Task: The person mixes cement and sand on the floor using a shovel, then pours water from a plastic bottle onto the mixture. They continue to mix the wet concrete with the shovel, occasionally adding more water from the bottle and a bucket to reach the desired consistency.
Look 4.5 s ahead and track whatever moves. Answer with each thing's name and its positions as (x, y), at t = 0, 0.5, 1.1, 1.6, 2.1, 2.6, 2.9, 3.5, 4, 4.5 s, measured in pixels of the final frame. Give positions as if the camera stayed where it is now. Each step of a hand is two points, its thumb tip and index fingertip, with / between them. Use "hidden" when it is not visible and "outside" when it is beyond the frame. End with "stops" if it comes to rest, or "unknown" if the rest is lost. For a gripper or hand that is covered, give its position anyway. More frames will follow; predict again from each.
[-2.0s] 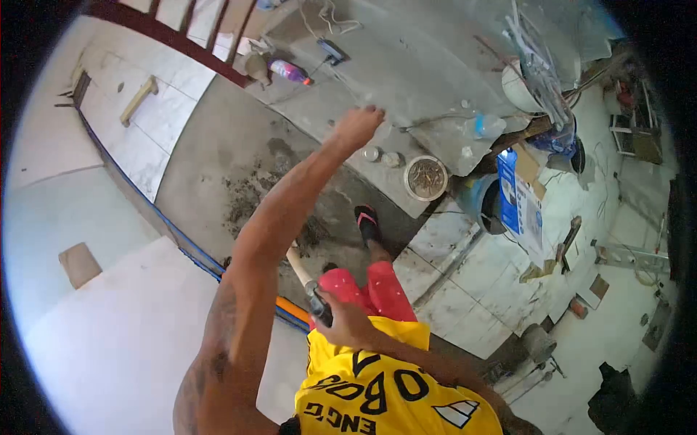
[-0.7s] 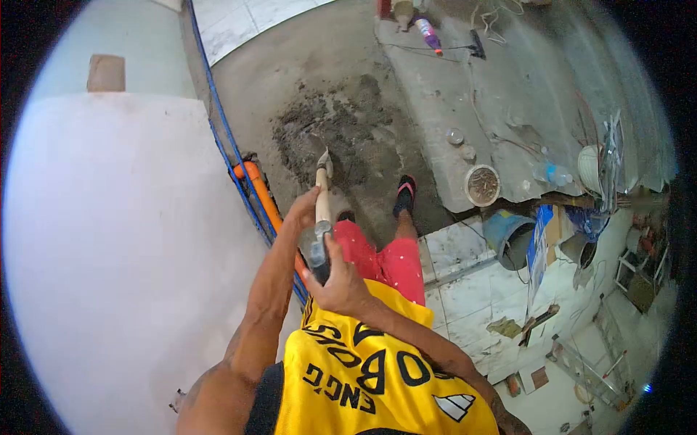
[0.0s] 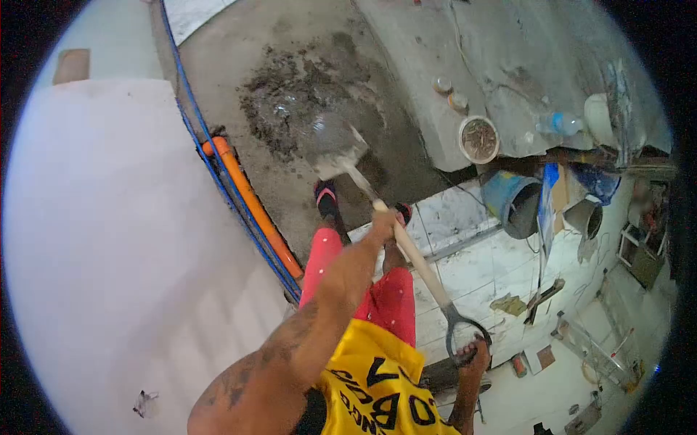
shovel with wooden shaft and gray D-grip: (402, 236) (423, 226) (331, 188) (345, 218) (412, 239) (364, 212) (362, 214) (376, 230) (355, 237) (328, 204)
left hand: (397, 211)/(397, 215) (416, 208)/(417, 211) (316, 158)/(322, 165) (334, 193)/(340, 202) (397, 198)/(397, 203) (352, 191)/(353, 191) (343, 177)/(341, 182) (360, 202)/(361, 204) (347, 214)/(345, 216) (314, 170)/(312, 174)
right hand: (481, 341)/(477, 345) (487, 305)/(488, 302) (373, 301)/(368, 291) (400, 350)/(395, 342) (482, 350)/(484, 348) (439, 288)/(437, 294) (432, 278)/(429, 281) (466, 302)/(464, 308) (432, 319)/(433, 320) (399, 288)/(395, 292)

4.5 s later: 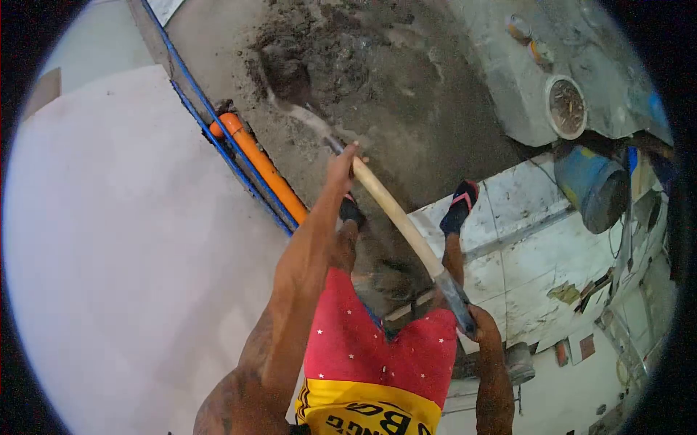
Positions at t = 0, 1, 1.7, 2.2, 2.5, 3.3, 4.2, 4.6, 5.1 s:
shovel with wooden shaft and gray D-grip: (379, 194) (533, 184) (404, 91) (443, 235) (469, 258) (535, 236) (436, 185) (470, 211) (474, 196)
left hand: (354, 146)/(352, 150) (510, 137)/(511, 141) (366, 62)/(372, 75) (388, 139)/(395, 149) (416, 172)/(422, 181) (519, 207)/(515, 204) (410, 137)/(410, 141) (453, 148)/(447, 156) (445, 156)/(442, 159)
right hand: (470, 303)/(465, 308) (604, 300)/(602, 300) (544, 404)/(534, 396) outside/(468, 434) outside (607, 365)/(600, 360) (532, 265)/(522, 276) (542, 287)/(531, 294) (543, 278)/(537, 287)

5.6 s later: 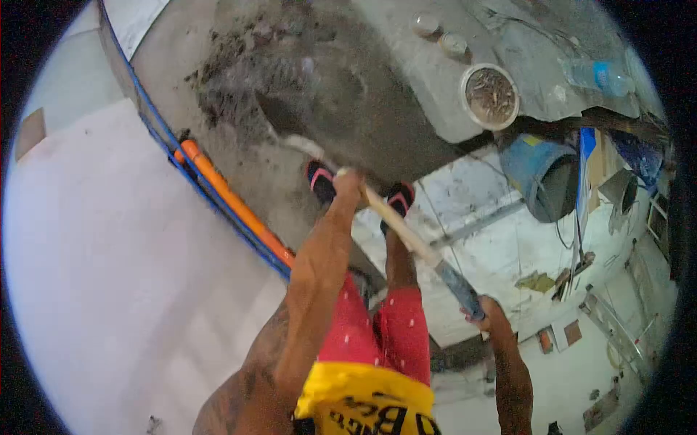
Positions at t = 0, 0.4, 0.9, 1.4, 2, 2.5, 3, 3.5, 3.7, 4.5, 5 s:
shovel with wooden shaft and gray D-grip: (386, 213) (324, 247) (161, 143) hidden hidden hidden hidden (94, 29) (92, 32) (100, 81) (92, 59)
left hand: (355, 182)/(356, 185) (282, 183)/(291, 189) (194, 122)/(203, 122) (115, 111)/(117, 110) (95, 57)/(92, 54) (103, 58)/(102, 52) (117, 8)/(116, 5) (120, 28)/(120, 28) (104, 39)/(106, 40) (133, 91)/(131, 92) (127, 60)/(129, 57)
right hand: (467, 312)/(466, 309) (530, 395)/(546, 380) unknown

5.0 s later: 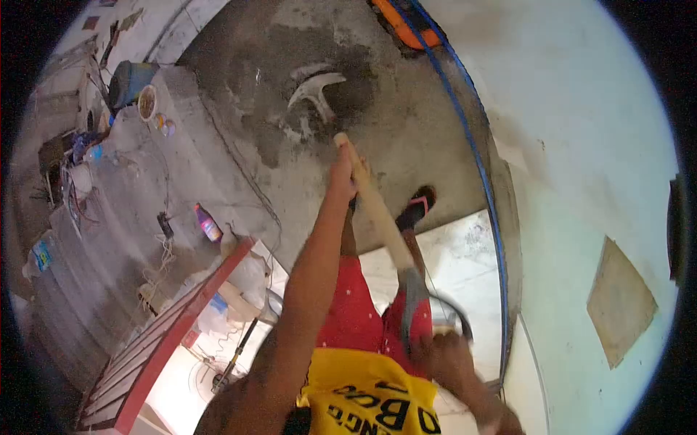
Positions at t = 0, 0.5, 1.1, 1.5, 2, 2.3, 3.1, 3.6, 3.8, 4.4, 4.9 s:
shovel with wooden shaft and gray D-grip: (365, 190) (377, 204) (446, 267) (381, 182) (378, 178) (392, 203) (348, 188) (355, 189) (364, 184) (405, 267) (319, 180)
left hand: (342, 146)/(354, 154) (359, 157)/(366, 165) (439, 236)/(436, 232) (354, 145)/(356, 147) (352, 127)/(352, 132) (359, 152)/(363, 158) (341, 157)/(341, 159) (335, 142)/(334, 150) (344, 139)/(342, 146) (400, 232)/(400, 237) (304, 142)/(306, 146)
right hand: (423, 353)/(428, 351) (436, 380)/(439, 377) (498, 382)/(493, 383) (465, 270)/(462, 273) (461, 291)/(455, 297) (482, 302)/(482, 304) (425, 293)/(421, 298) (433, 294)/(430, 298) (440, 302)/(440, 305) (467, 381)/(464, 383) (397, 275)/(393, 282)

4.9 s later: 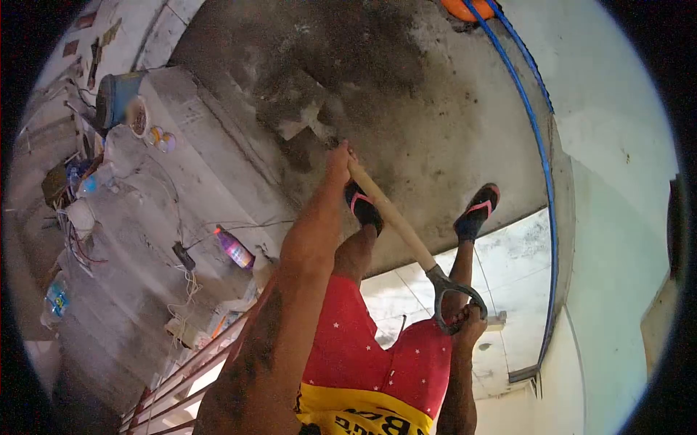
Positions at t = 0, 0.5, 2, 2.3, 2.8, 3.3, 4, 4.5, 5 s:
shovel with wooden shaft and gray D-grip: (377, 196) (423, 205) (360, 187) (407, 206) (506, 253) (531, 232) (434, 149) (482, 221) (485, 247)
left hand: (347, 142)/(351, 148) (399, 152)/(400, 157) (323, 145)/(326, 149) (380, 157)/(382, 163) (494, 205)/(493, 209) (527, 205)/(525, 203) (392, 101)/(411, 118) (420, 137)/(436, 155) (453, 188)/(452, 197)
right hand: (476, 308)/(471, 315) (504, 314)/(501, 319) (474, 268)/(469, 271) (499, 306)/(496, 313) (563, 354)/(560, 360) (583, 347)/(579, 354) (510, 349)/(509, 335) outside (517, 429)/(517, 424)

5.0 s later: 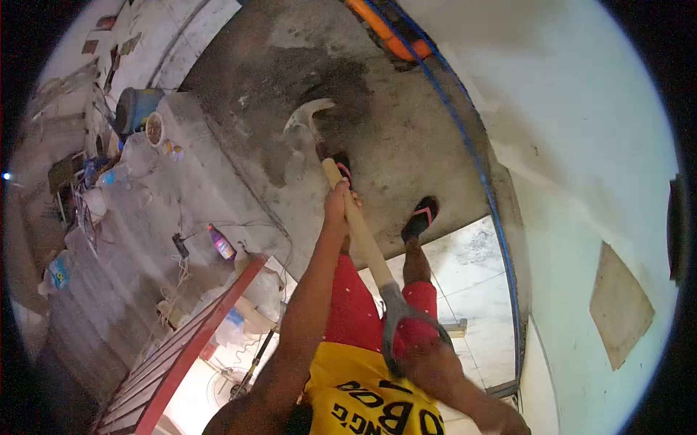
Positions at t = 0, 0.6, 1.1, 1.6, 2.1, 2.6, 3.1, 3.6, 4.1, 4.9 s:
shovel with wooden shaft and gray D-grip: (352, 210) (480, 206) (387, 90) (259, 149) (281, 207) (277, 279) (296, 259) (400, 241) (466, 283) (362, 216)
left hand: (345, 182)/(347, 188) (464, 163)/(462, 162) (358, 71)/(362, 73) (280, 120)/(286, 124) (307, 195)/(318, 200) (309, 249)/(325, 263) (326, 238)/(338, 233) (359, 167)/(367, 170) (462, 249)/(457, 253) (336, 179)/(337, 185)
right hand: (411, 372)/(412, 367) (556, 346)/(550, 349) (521, 151)/(518, 158) (311, 333)/(297, 326) (337, 346)/(335, 336) (337, 404)/(334, 395) (331, 407)/(327, 395) (510, 429)/(518, 413) (529, 396)/(522, 400) (456, 299)/(454, 303)

